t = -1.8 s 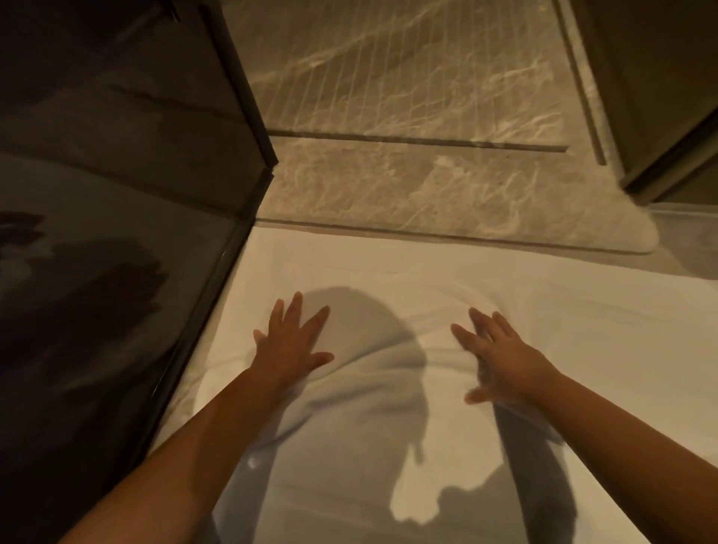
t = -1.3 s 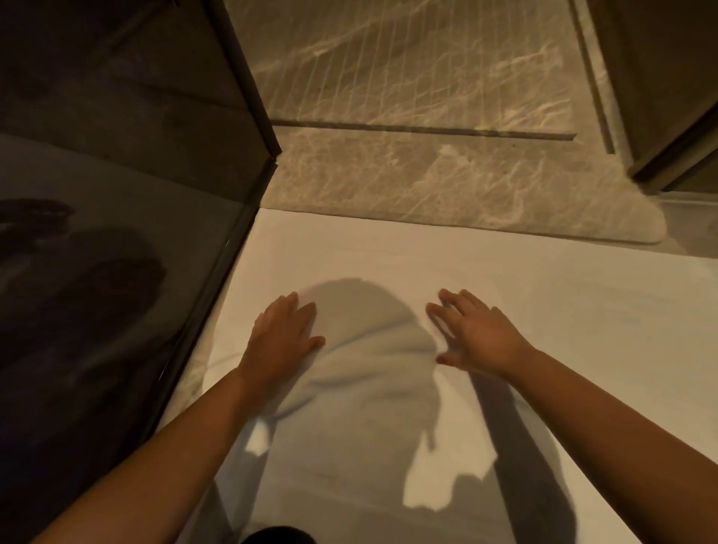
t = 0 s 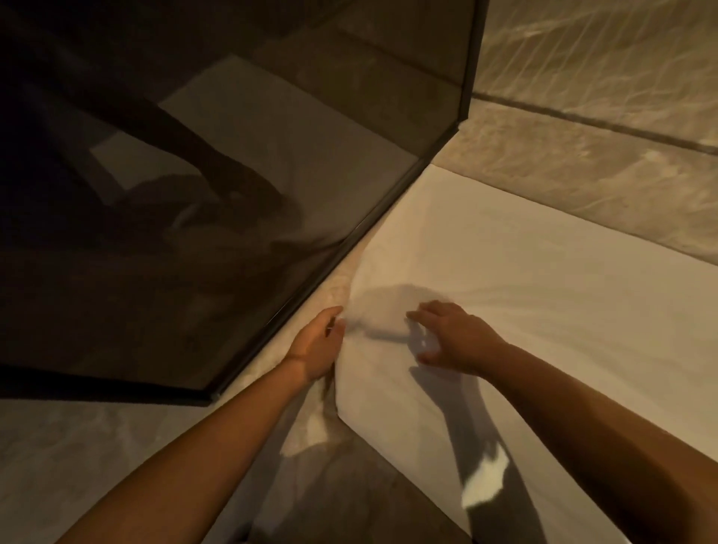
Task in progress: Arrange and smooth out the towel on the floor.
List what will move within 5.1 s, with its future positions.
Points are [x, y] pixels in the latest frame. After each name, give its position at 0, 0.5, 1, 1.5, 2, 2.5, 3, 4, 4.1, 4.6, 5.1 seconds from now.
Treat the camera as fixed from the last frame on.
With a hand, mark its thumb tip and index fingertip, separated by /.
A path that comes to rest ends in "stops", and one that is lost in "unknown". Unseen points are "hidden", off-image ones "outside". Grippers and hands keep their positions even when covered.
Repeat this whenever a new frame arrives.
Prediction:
white bath towel: [544, 331] [526, 330] [523, 336] [529, 355] [529, 362] [514, 353] [504, 336] [501, 348] [501, 351] [491, 348] [488, 348]
left hand: [344, 321]/[344, 309] [359, 318]/[368, 316] [345, 318]/[340, 311] [342, 367]/[327, 329] [360, 412]/[346, 344] [384, 350]/[378, 322] [387, 356]/[379, 326] [349, 356]/[348, 328] [367, 362]/[368, 332] [363, 349]/[364, 323] [357, 344]/[357, 324]
right hand: [413, 356]/[405, 307] [413, 359]/[411, 312] [420, 371]/[415, 322] [443, 398]/[430, 335] [442, 429]/[429, 359] [407, 376]/[413, 350] [421, 325]/[430, 286] [510, 348]/[525, 309] [508, 357]/[524, 315] [483, 347]/[501, 303] [475, 344]/[492, 301]

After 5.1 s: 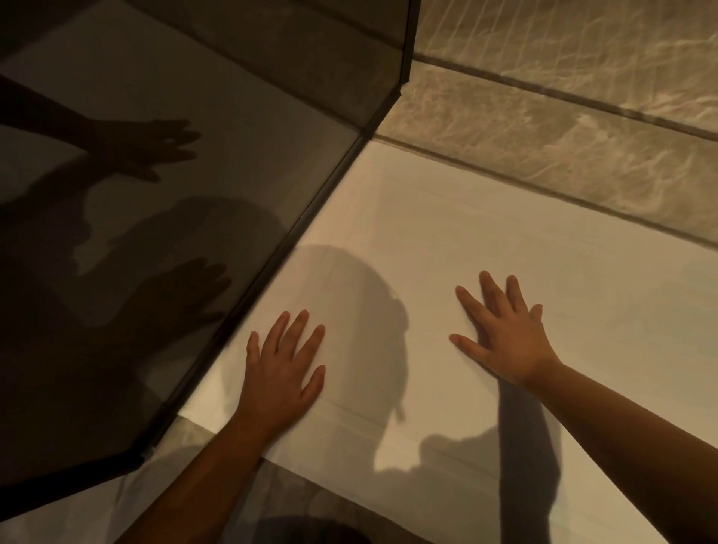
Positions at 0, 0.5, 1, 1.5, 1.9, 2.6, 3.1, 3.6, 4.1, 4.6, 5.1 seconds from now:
white bath towel: [466, 334] [462, 335] [463, 333] [544, 344] stops
left hand: [324, 355]/[318, 328] [317, 355]/[312, 327] [316, 354]/[306, 326] [520, 332]/[513, 301] [652, 366]/[646, 331] [598, 391]/[592, 350] [590, 471]/[588, 422] [591, 532]/[587, 472] [511, 386]/[509, 339] [405, 295]/[391, 261] [401, 297]/[385, 258]
right hand: [453, 333]/[462, 282] [444, 331]/[454, 279] [445, 321]/[453, 272] [670, 390]/[681, 344] outside [706, 451]/outside outside outside/[689, 509] [572, 388]/[578, 345] [449, 295]/[442, 259] [366, 206]/[369, 172]

